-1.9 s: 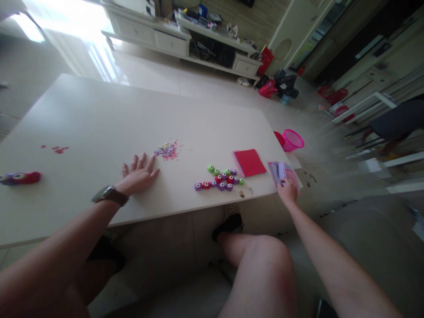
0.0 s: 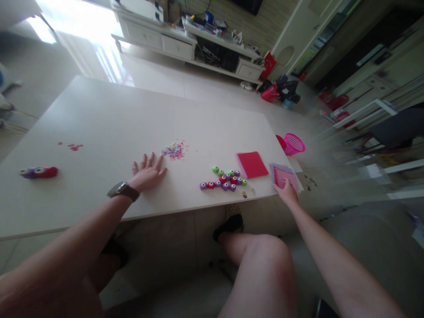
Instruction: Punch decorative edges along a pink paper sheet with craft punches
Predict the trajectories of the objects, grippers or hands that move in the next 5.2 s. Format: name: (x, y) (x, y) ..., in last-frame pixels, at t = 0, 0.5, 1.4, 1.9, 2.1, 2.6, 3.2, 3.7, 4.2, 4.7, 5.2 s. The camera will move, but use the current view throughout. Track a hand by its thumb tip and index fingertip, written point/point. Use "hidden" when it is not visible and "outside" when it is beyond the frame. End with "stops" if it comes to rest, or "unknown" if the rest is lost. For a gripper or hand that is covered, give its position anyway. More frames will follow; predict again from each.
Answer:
right hand: (275, 184)/(283, 179) (281, 182)/(283, 174) (285, 183)/(283, 173) (282, 183)/(283, 179) (286, 183)/(283, 181) (286, 184)/(286, 184) (283, 184)/(287, 185) (287, 184)/(286, 183) (285, 183)/(286, 176) (274, 182)/(276, 176) (255, 176)/(252, 174)

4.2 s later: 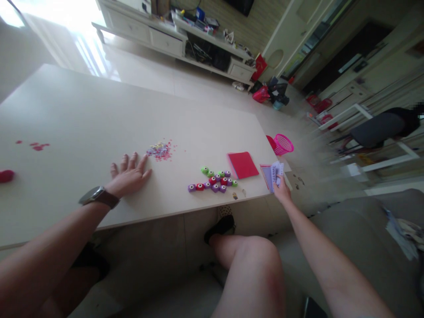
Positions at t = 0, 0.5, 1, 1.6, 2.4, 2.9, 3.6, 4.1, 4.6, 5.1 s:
blue paper sheet: hidden hidden hidden hidden (239, 163) (238, 164) (233, 151) (169, 167) (161, 185) (163, 189)
left hand: (151, 168)/(146, 156) (152, 169)/(147, 155) (150, 169)/(150, 155) (147, 168)/(147, 156) (149, 169)/(150, 157) (149, 168)/(150, 159) (149, 165)/(154, 158) (157, 169)/(159, 158) (148, 183)/(151, 165) (151, 181)/(153, 162)
right hand: (275, 183)/(276, 176) (265, 182)/(267, 176) (246, 176)/(243, 175) (251, 171)/(247, 168) (248, 170)/(244, 168) (246, 169)/(246, 168) (240, 151)/(237, 153) (190, 165)/(194, 168) (194, 175)/(193, 176) (196, 190)/(189, 188)

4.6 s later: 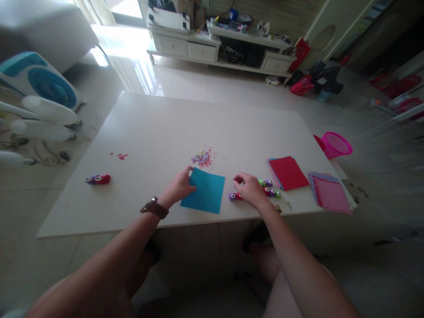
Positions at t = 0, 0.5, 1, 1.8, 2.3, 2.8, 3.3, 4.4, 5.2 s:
blue paper sheet: (204, 191) (206, 195) (201, 203) (193, 211) (193, 211) (196, 213) (199, 212) (199, 214) (201, 215)
purple craft punch: (232, 196) (233, 196) (230, 194) (236, 185) stops
red craft punch: (240, 196) (240, 196) (240, 196) (240, 196) (239, 195) (226, 193) (222, 193) (222, 198) (221, 197)
left hand: (194, 188)/(196, 171) (196, 186)/(198, 169) (205, 195)/(211, 190) (202, 194)/(198, 190) (206, 199)/(206, 192) (209, 195)/(208, 195) (211, 192)/(212, 193) (213, 196)/(213, 192) (214, 202)/(212, 199)
right hand: (235, 183)/(234, 184) (236, 198)/(229, 196) (231, 195)/(227, 193) (241, 182)/(241, 183) (241, 195)/(236, 195) (228, 193)/(226, 192) (226, 194)/(225, 195) (222, 199)/(221, 199) (220, 196)/(221, 196)

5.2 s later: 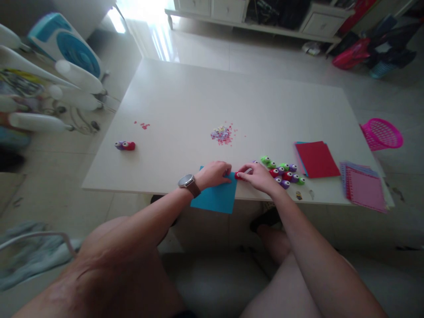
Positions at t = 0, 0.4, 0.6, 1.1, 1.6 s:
left hand: (230, 180)/(228, 177) (230, 180)/(228, 177) (234, 178)/(229, 176) (236, 171)/(227, 174) (235, 169)/(228, 172)

